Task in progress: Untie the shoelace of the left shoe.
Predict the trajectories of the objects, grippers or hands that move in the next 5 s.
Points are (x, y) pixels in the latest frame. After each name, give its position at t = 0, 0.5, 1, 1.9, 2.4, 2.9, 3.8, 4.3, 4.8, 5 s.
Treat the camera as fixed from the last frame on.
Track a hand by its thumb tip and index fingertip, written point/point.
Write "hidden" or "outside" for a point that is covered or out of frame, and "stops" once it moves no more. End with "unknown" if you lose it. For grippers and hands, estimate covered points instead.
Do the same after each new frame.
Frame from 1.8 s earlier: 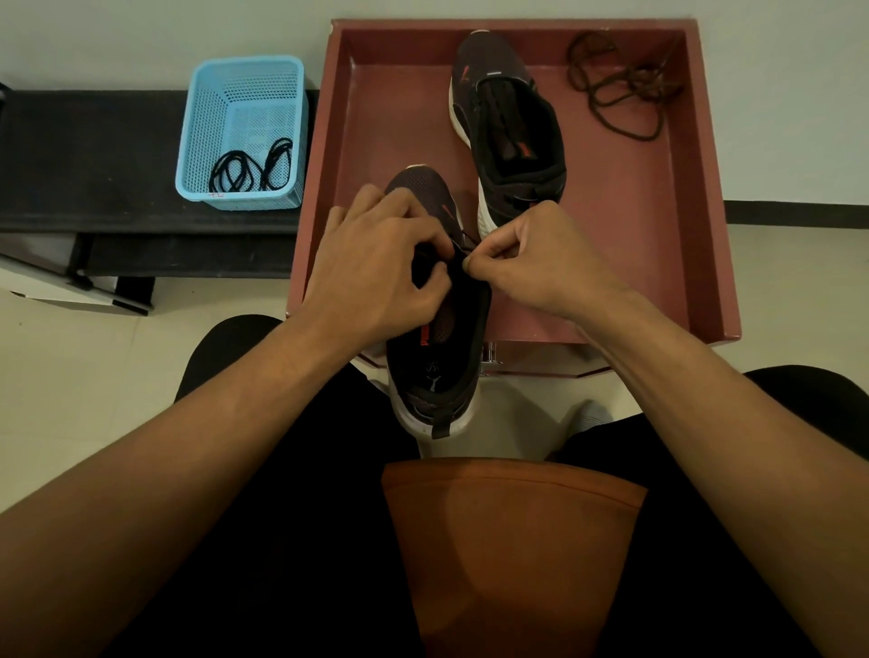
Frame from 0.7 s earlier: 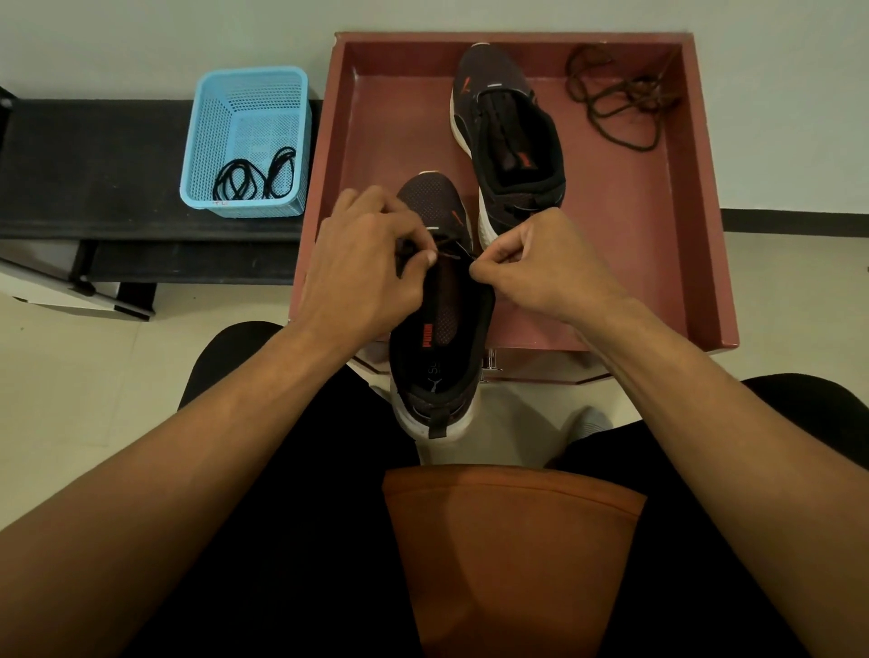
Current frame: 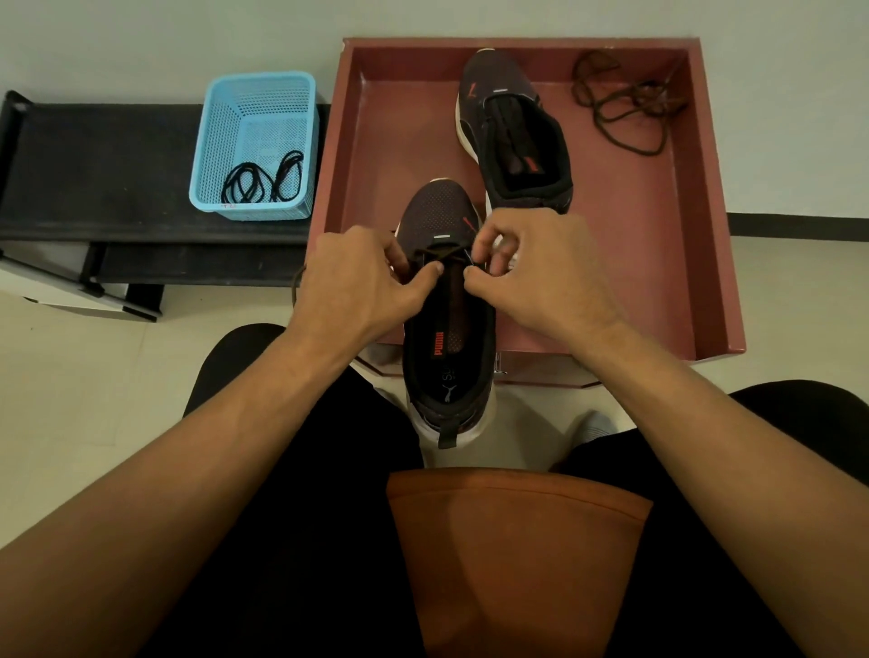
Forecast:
brown shoelace: (445, 254) (428, 254) (429, 257) (438, 260) (420, 271) (490, 276) (478, 269) (442, 264) (442, 266) (502, 266)
left hand: (438, 258)/(411, 272) (413, 259)/(413, 273) (410, 266)/(408, 278) (409, 270)/(404, 288) stops
right hand: (461, 268)/(467, 258) (428, 246)/(446, 242) (440, 254)/(445, 238) (456, 260)/(462, 231) (422, 277)/(432, 261) (554, 270)/(558, 265) (492, 263)/(502, 258) (451, 259)/(453, 241) (467, 255)/(475, 255) (517, 239)/(523, 236)

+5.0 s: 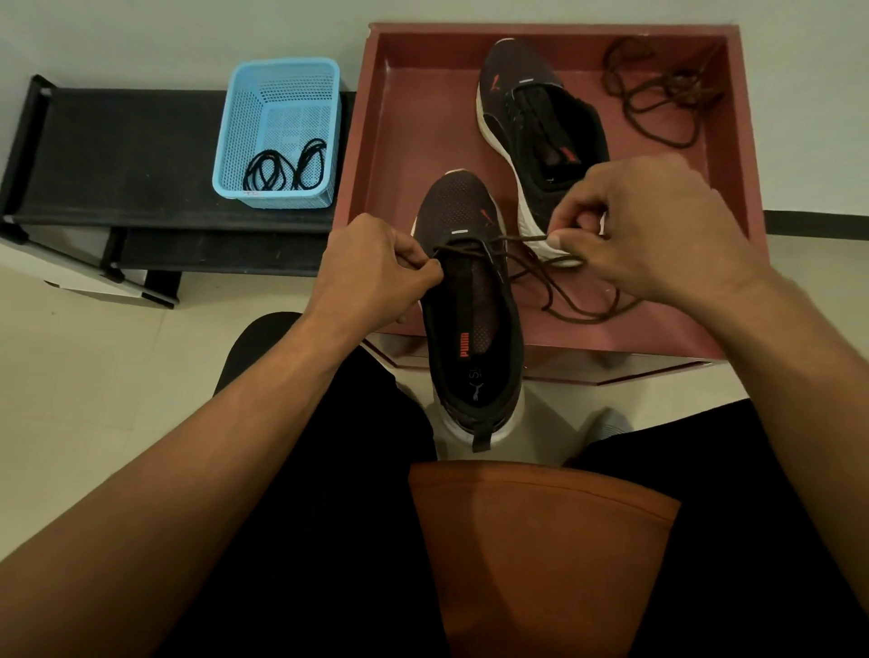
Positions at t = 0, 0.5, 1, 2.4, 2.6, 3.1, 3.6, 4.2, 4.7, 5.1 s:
dark Puma sneaker: (468, 309) (475, 308) (478, 311) (471, 302) (476, 303) (473, 299) (479, 302) (477, 299) (479, 302) (481, 293)
brown shoelace: (532, 258) (475, 248) (497, 251) (457, 241) (484, 235) (458, 232) (498, 244) (452, 224) (487, 241) (444, 219)
left hand: (436, 261)/(432, 277) (460, 258)/(455, 242) (496, 255)/(495, 237) (415, 226)/(407, 224) (467, 240)/(468, 228) (414, 217)/(407, 215) (496, 256)/(484, 237) (415, 209)/(411, 205) (476, 244)/(470, 240) (413, 219)/(408, 221)
right hand: (549, 231)/(555, 227) (465, 257)/(507, 260) (505, 247)/(503, 260) (506, 244)/(505, 258) (506, 245)/(504, 257) (509, 242)/(505, 256) (503, 245)/(504, 256) (517, 246)/(515, 260) (505, 246)/(507, 259) (522, 241)/(524, 256)

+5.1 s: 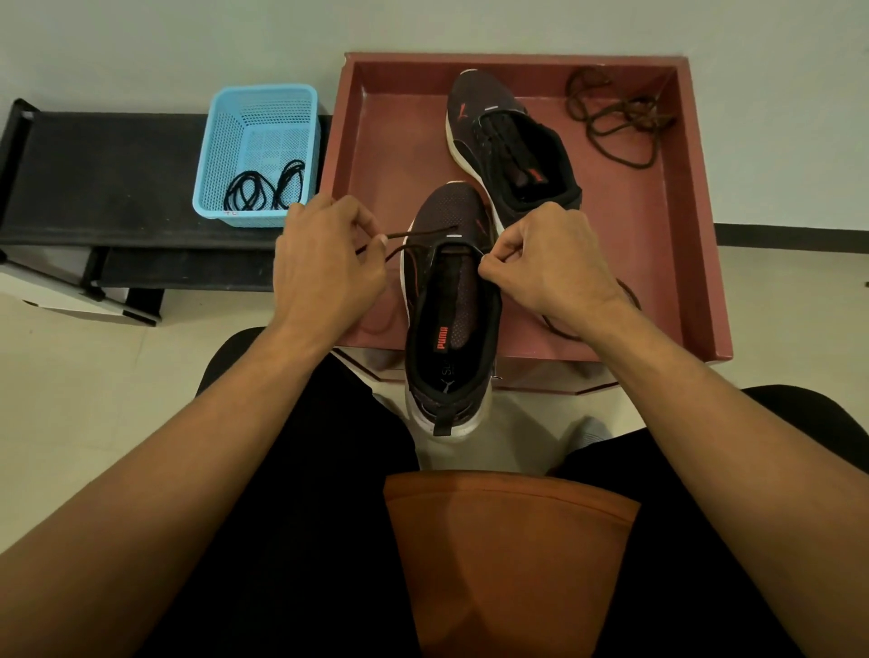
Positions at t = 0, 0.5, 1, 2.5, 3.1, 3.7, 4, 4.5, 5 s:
dark Puma sneaker: (451, 307) (453, 313) (449, 317) stops
brown shoelace: (413, 237) (559, 332) (431, 262) (465, 272) (491, 286) (468, 328) (462, 320) (511, 318) (523, 346)
left hand: (384, 237)/(379, 239) (445, 254)/(415, 261) (426, 264)/(422, 270) (423, 277)/(420, 280) (422, 274)/(418, 277) (426, 269)/(425, 266) (425, 270)/(429, 264) (416, 267)/(418, 268) (425, 266)/(424, 263)
right hand: (488, 257)/(491, 272) (479, 265)/(488, 271) (424, 263)/(434, 246) (440, 287)/(454, 268) (475, 304)/(475, 301) (425, 268)/(442, 248) (443, 255)/(454, 254) (549, 379)/(559, 372) (432, 264)/(445, 262)

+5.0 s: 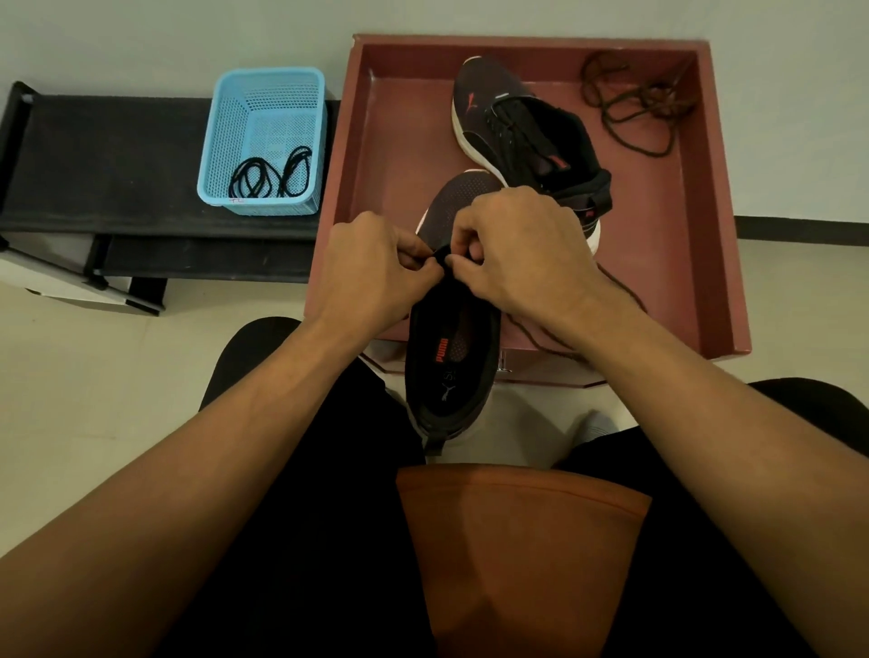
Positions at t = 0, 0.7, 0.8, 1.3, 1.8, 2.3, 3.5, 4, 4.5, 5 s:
brown shoelace: (536, 339) (537, 322) (555, 330) (550, 327) (438, 211) (464, 235) (436, 226) (463, 245) (416, 213) (460, 239)
left hand: (438, 256)/(436, 253) (426, 250)/(418, 250) (432, 251)/(426, 241) (474, 250)/(471, 237) (407, 210)/(393, 219) (452, 218)/(406, 240) (406, 229)/(403, 222) (452, 242)/(445, 228) (371, 219)/(361, 215) (443, 238)/(432, 238)
right hand: (445, 254)/(458, 252) (475, 297)/(498, 303) (467, 265)/(497, 271) (462, 270)/(480, 262) (474, 254)/(487, 259) (464, 257)/(482, 261) (473, 254)/(476, 260) (457, 253)/(469, 256) (484, 249)/(487, 254) (468, 254)/(473, 256)

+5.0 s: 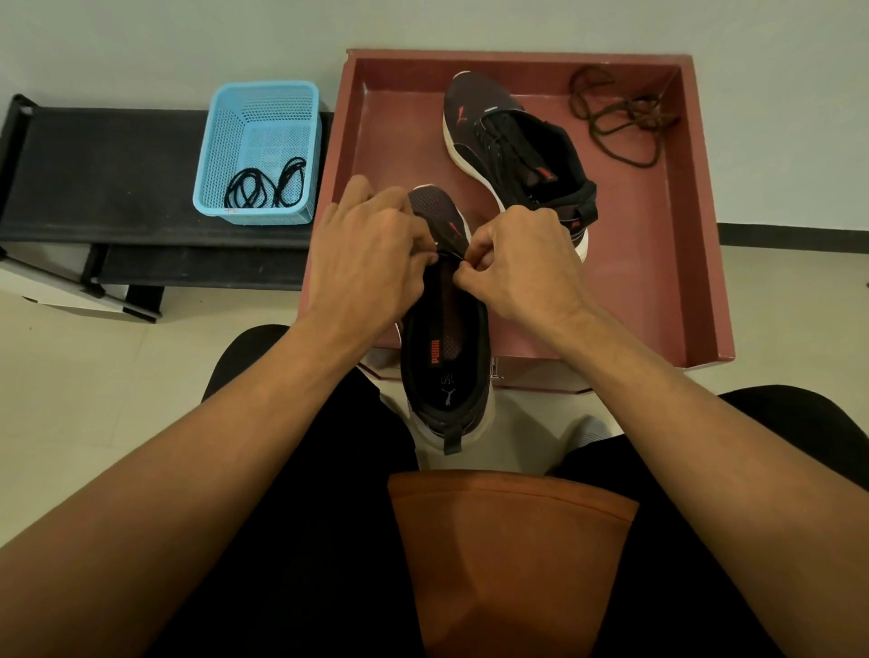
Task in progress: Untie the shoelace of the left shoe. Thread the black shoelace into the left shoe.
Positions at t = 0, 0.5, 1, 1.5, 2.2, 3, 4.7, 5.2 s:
brown shoelace: (448, 250) (424, 222) (420, 229) (459, 248) (447, 251) (421, 214) hidden hidden
left hand: (432, 248)/(422, 247) (418, 249)/(408, 231) (391, 226)/(381, 228) (449, 251)/(445, 231) (449, 263)/(440, 235) (412, 237)/(404, 238) unknown

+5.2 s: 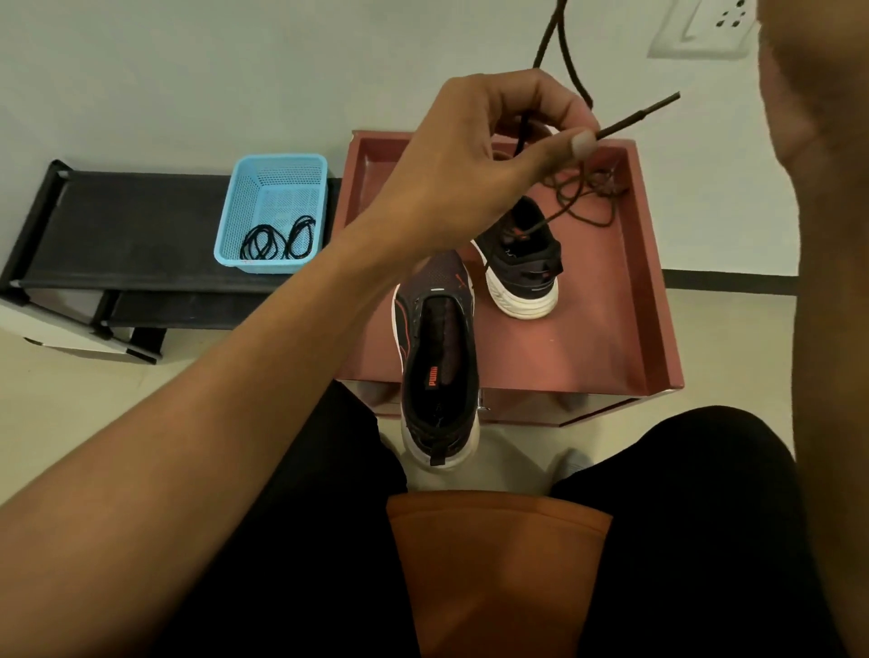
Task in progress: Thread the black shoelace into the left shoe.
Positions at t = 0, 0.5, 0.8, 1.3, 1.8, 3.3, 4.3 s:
brown shoelace: hidden hidden (702, 178) (714, 221) (653, 225) (612, 283) (612, 283)

